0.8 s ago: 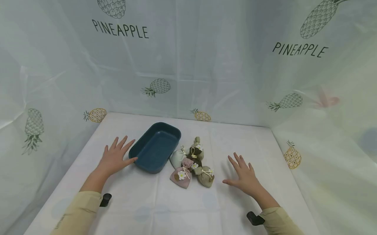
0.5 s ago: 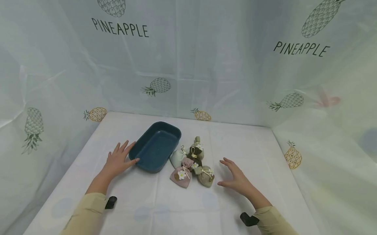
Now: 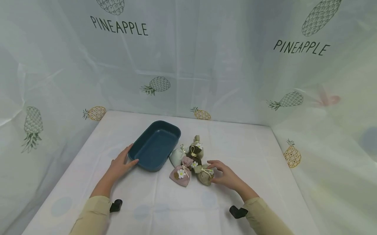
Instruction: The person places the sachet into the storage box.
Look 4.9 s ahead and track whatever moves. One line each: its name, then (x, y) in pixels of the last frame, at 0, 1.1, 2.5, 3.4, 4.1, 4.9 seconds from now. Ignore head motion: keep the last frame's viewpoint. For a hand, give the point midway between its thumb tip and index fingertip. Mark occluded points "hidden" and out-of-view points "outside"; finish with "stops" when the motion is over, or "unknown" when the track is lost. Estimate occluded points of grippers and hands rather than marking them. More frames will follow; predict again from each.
tan fabric sachet: (205, 176) (201, 167) (163, 133) (158, 133) (156, 135) (156, 130)
right hand: (209, 178) (206, 168) (165, 133) (163, 130) (158, 134) (160, 131)

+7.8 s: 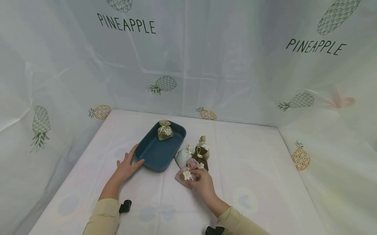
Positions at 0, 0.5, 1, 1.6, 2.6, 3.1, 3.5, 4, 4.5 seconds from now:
pink fabric sachet: (187, 175) (187, 175) (185, 156) (176, 135) (172, 130) (174, 133) stops
right hand: (188, 180) (190, 180) (190, 160) (181, 137) (178, 131) (179, 134) (181, 135) (191, 139) (200, 151)

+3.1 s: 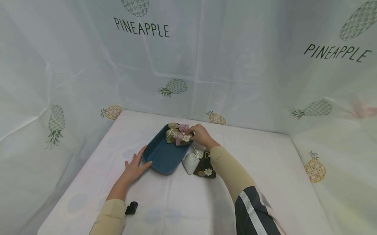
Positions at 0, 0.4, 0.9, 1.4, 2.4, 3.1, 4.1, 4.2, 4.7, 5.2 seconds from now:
dark brown fabric sachet: (205, 168) (205, 168) (205, 168) (205, 168) (207, 169) (207, 170) (196, 153) (192, 151) (171, 142) (164, 141)
right hand: (188, 138) (189, 139) (200, 143) (208, 156) (208, 168) (208, 170) (201, 152) (197, 149) (176, 140) (166, 139)

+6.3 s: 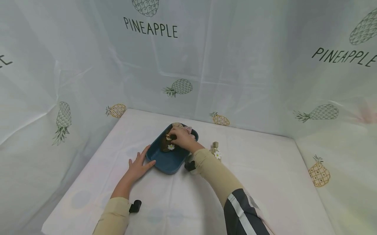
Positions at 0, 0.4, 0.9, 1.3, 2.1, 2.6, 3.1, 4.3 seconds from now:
pale gray fabric sachet: (195, 163) (195, 163) (195, 163) (195, 163) (195, 164) (192, 167) (191, 167) (186, 148)
right hand: (169, 140) (174, 138) (186, 144) (194, 152) (199, 167) (197, 169) (197, 167) (190, 144)

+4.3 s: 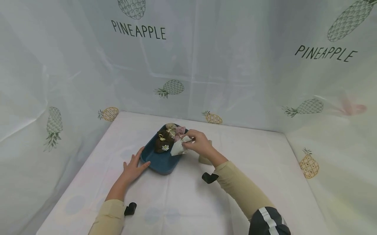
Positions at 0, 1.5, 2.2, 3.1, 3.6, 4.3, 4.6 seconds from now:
right hand: (182, 143) (176, 146) (191, 144) (208, 149) (207, 152) (205, 155) (199, 152)

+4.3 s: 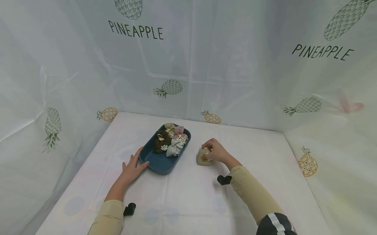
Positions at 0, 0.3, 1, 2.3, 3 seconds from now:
beige fabric sachet: (204, 156) (200, 152) (173, 148) (158, 150) (157, 153)
right hand: (203, 155) (197, 151) (174, 148) (158, 151) (157, 155)

